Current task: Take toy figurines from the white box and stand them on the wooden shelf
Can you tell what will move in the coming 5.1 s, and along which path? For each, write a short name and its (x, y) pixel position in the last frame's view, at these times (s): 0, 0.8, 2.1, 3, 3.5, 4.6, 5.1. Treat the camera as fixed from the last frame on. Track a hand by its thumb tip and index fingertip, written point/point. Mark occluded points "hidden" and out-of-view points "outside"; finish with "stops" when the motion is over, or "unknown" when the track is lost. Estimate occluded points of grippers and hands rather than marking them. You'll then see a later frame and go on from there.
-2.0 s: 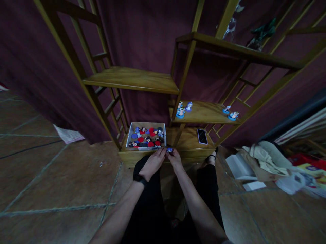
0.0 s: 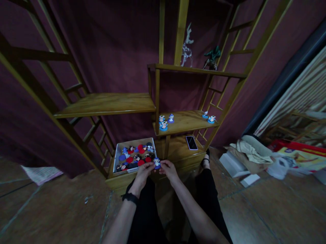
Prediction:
left hand: (157, 165)/(156, 165) (157, 165)/(156, 164) (159, 171)/(158, 163) (159, 170)/(157, 165) (158, 172)/(158, 164) (157, 176)/(159, 165) (158, 170)/(159, 165)
right hand: (161, 163)/(160, 163) (161, 163)/(162, 164) (160, 165)/(160, 164) (159, 168)/(159, 163) (160, 169)/(159, 164) (160, 173)/(160, 166) (160, 168)/(160, 163)

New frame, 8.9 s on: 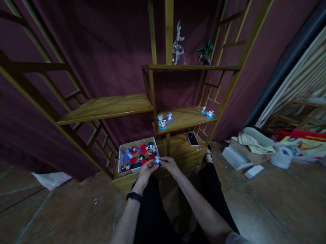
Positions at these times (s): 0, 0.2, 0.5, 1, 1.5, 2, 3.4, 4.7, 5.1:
right hand: (159, 161)/(159, 160) (160, 161)/(159, 158) (159, 163)/(159, 158) (160, 165)/(159, 160) (160, 166)/(159, 160) (163, 167)/(161, 161) (162, 164)/(161, 161) stops

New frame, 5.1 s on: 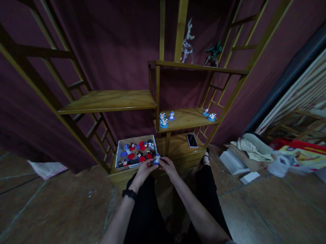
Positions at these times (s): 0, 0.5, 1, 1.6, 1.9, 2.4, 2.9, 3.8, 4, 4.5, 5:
purple and white duck figurine: (157, 160) (158, 160) (166, 151) (180, 119) (174, 120) stops
left hand: (158, 166)/(158, 161) (158, 167)/(157, 161) (159, 166)/(157, 159) (158, 164)/(157, 160) (157, 164)/(157, 160) (155, 165)/(155, 161) (149, 164)/(148, 161) (121, 152)/(116, 151) (115, 151)/(111, 150) (111, 151)/(108, 150) (127, 147)/(128, 147)
right hand: (160, 161)/(159, 159) (158, 162)/(158, 159) (166, 153)/(167, 150) (179, 121)/(180, 118) (174, 122)/(175, 119) (173, 126)/(173, 118) (173, 126)/(173, 118) (149, 151)/(144, 148) (136, 148)/(130, 146) (125, 149)/(122, 150) (134, 147)/(133, 145)

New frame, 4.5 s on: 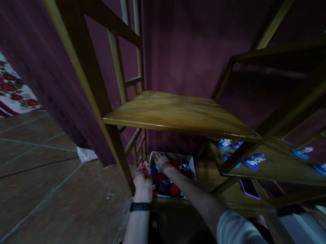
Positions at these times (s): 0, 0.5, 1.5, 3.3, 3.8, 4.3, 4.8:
purple and white duck figurine: (164, 163) (169, 165) (148, 159) (182, 172) (182, 171) stops
round purple figurine base: (154, 170) hidden hidden (174, 174) (176, 173) stops
left hand: (145, 166)/(142, 164) (164, 166)/(165, 166) (148, 161)/(146, 159) (177, 181)/(176, 172) (180, 181)/(178, 170) (178, 179)/(176, 169) (177, 178)/(174, 172)
right hand: (157, 164)/(153, 163) (171, 169)/(170, 166) (152, 177)/(150, 171) (181, 173)/(181, 171) (182, 173)/(183, 168) (182, 173)/(182, 166) (181, 173)/(180, 167)

